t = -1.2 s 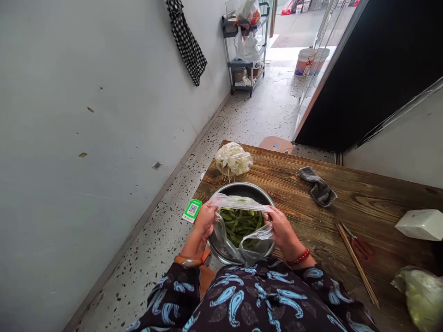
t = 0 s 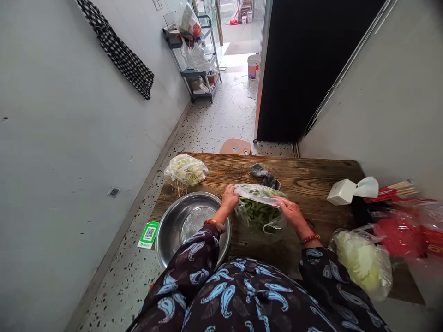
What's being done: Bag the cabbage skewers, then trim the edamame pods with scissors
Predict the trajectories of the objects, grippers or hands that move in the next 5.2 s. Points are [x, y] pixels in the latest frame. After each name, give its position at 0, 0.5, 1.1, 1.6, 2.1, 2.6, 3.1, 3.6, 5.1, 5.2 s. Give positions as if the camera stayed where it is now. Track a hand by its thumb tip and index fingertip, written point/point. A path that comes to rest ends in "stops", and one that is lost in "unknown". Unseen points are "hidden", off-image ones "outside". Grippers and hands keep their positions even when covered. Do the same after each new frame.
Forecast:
plastic bag of edamame pods: [259, 207] [261, 221] [263, 224] [263, 207] [263, 211] [257, 209] [260, 211] [260, 215] stops
bag of cabbage skewers: [186, 171] [186, 171] [186, 171] [186, 171] [186, 171] [186, 171] [186, 171] [186, 171] hidden [198, 168]
left hand: [239, 194]/[241, 188] [242, 199]/[246, 200] [247, 201]/[247, 202] [247, 193]/[249, 192] [246, 199]/[247, 184] [253, 210]/[252, 192] [239, 222]/[235, 203] [179, 213]/[168, 207] unknown
right hand: [278, 202]/[273, 206] [283, 206]/[282, 207] [282, 202]/[283, 200] [285, 194]/[280, 196] [282, 199]/[282, 189] [260, 206]/[260, 195] [269, 215]/[270, 201] [240, 233]/[238, 223] [224, 240]/[227, 235] [221, 237]/[223, 237]

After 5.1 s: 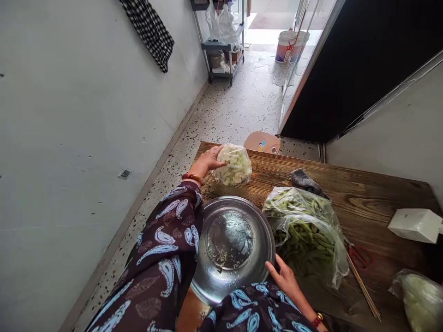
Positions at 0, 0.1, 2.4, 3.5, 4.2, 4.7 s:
large steel bowl: [230, 247] [229, 248] [210, 251] stops
right hand: [268, 264]/[266, 255] [265, 261]/[261, 256] [314, 310]/[309, 299] [319, 294]/[313, 284] [334, 294]/[326, 281] [354, 273]/[350, 259]

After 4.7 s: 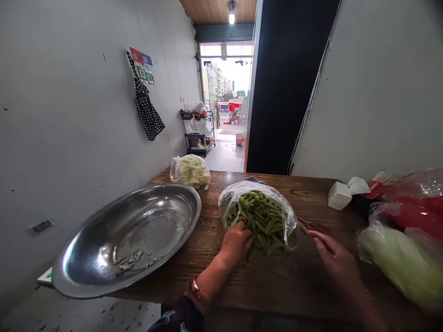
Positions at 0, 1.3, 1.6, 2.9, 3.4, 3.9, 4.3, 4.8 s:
red-handled scissors: [313, 228] [322, 226] [342, 220] [258, 244] stops
left hand: [251, 239]/[251, 241] [241, 231]/[242, 229] [242, 231]/[243, 228] [250, 231]/[251, 231] [252, 234]/[252, 234] [250, 232]/[249, 234] [238, 222]/[237, 220] [248, 230]/[247, 230]
right hand: [315, 242]/[309, 234] [323, 227]/[325, 225] [338, 216]/[335, 209] [255, 252]/[253, 230] [257, 248]/[253, 230] stops

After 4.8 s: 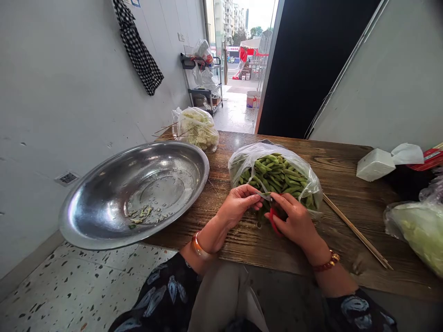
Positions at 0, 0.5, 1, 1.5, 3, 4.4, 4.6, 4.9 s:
red-handled scissors: [271, 209] [271, 207] [289, 198] [291, 196] [274, 209] [275, 205] [285, 199] [284, 198]
green edamame pod: hidden hidden hidden hidden [259, 196] [253, 190] [246, 191] hidden
left hand: [263, 197]/[260, 196] [261, 195]/[257, 194] [253, 189]/[253, 191] [259, 201]/[262, 202] [266, 203]/[262, 200] [251, 187]/[247, 190] [247, 189]/[243, 186] [263, 207]/[257, 205]
right hand: [269, 213]/[268, 194] [272, 212]/[268, 195] [281, 201]/[284, 186] [282, 201]/[285, 185] [272, 211]/[269, 195] [274, 208]/[272, 191] [279, 204]/[279, 188] [278, 204]/[279, 187]

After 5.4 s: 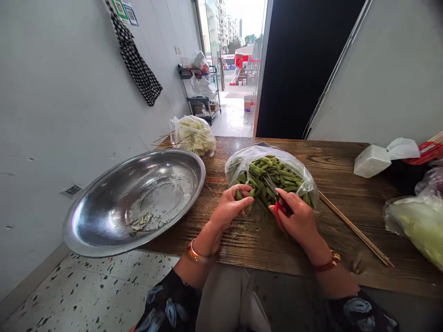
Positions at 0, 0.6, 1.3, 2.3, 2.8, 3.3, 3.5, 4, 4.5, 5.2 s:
red-handled scissors: [278, 202] [268, 211] [268, 208] [269, 209] [277, 202] [277, 200] [277, 202] [268, 211] [266, 211] [269, 207]
left hand: [255, 198]/[252, 193] [261, 204]/[262, 202] [257, 198]/[253, 200] [251, 192]/[247, 194] [259, 205]/[256, 205] [254, 216]/[259, 215] [256, 202]/[254, 201] [262, 201]/[261, 199] [260, 202]/[261, 202] [248, 190]/[244, 189]
right hand: [273, 206]/[273, 189] [263, 217]/[262, 198] [265, 214]/[262, 197] [267, 212]/[264, 195] [270, 207]/[271, 191] [272, 206]/[272, 190] [270, 208]/[270, 190] [263, 216]/[262, 196] [263, 216]/[261, 198] [264, 213]/[263, 194]

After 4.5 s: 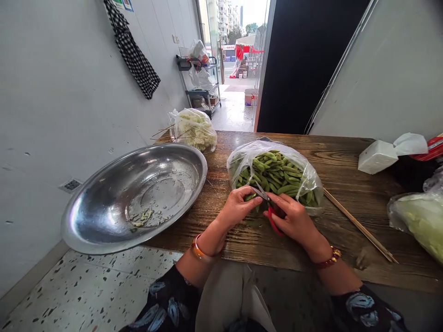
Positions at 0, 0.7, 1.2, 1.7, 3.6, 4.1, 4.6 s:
red-handled scissors: [269, 207] [272, 204] [272, 204] [270, 205] [310, 185] [324, 179] [326, 183]
green edamame pod: [251, 196] [251, 187] [254, 192] [255, 193] hidden hidden hidden
left hand: [264, 198]/[264, 199] [252, 187]/[247, 185] [259, 192]/[252, 192] [257, 193]/[253, 192] outside [301, 227]/[289, 212] [257, 209]/[258, 202]
right hand: [267, 213]/[264, 194] [268, 209]/[266, 190] [266, 210]/[267, 191] [270, 211]/[267, 195] [304, 186]/[310, 176] [320, 176]/[318, 175] [321, 180]/[320, 175]

